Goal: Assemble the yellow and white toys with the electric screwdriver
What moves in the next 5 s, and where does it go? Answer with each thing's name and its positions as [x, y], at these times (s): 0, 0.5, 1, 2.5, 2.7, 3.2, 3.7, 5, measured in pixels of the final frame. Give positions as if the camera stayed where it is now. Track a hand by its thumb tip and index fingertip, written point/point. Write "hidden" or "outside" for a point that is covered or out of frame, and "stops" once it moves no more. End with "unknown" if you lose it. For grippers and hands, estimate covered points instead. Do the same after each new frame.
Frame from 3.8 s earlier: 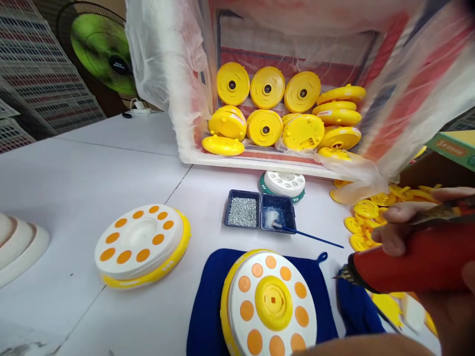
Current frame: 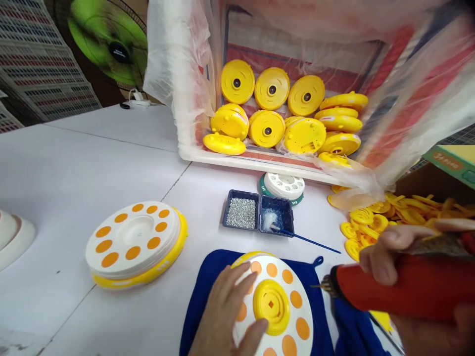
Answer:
orange-red electric screwdriver: hidden hidden [412, 217] [453, 169] [453, 169] [453, 169] outside outside
left hand: [253, 313]/[253, 275] [206, 299]/[212, 282] [208, 298]/[213, 281] stops

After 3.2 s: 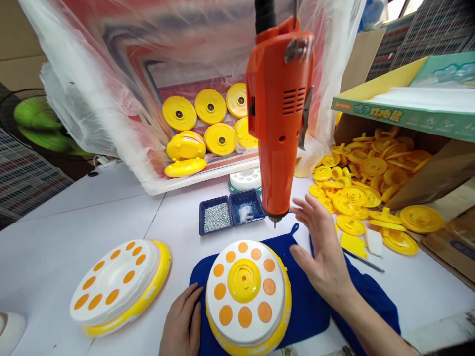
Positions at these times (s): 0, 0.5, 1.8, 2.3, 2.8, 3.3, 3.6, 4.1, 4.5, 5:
orange-red electric screwdriver: [280, 119] [298, 120] [279, 129] stops
right hand: [289, 245]/[303, 203] [266, 220]/[269, 203] [297, 260]/[291, 249] [293, 255]/[288, 254] [310, 248]/[315, 257] [294, 266]/[289, 254] [293, 266]/[288, 259] [291, 266]/[284, 257] [291, 267]/[284, 259] [294, 263]/[288, 255]

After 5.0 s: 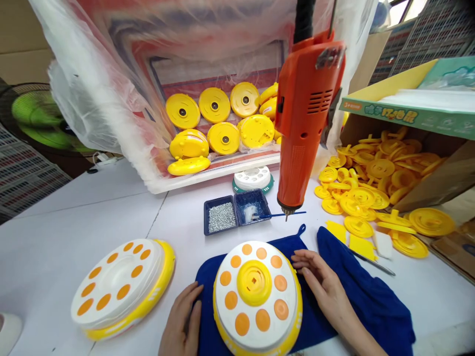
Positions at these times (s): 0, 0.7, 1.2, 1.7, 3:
left hand: [199, 303]/[202, 286] [208, 282]/[217, 269] stops
right hand: [303, 263]/[296, 256] [297, 258]/[285, 248] [293, 262]/[284, 251] stops

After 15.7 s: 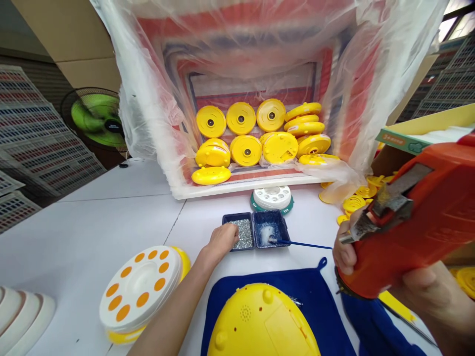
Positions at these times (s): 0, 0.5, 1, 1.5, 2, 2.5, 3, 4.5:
orange-red electric screwdriver: [412, 222] [413, 218] [413, 213] hidden hidden hidden hidden [361, 277]
left hand: [241, 238]/[237, 235] [241, 231]/[236, 232] [244, 270]/[241, 275] [291, 339]/[302, 301] [305, 347]/[310, 303] [302, 354]/[319, 305] [315, 348]/outside [283, 344]/[293, 335]

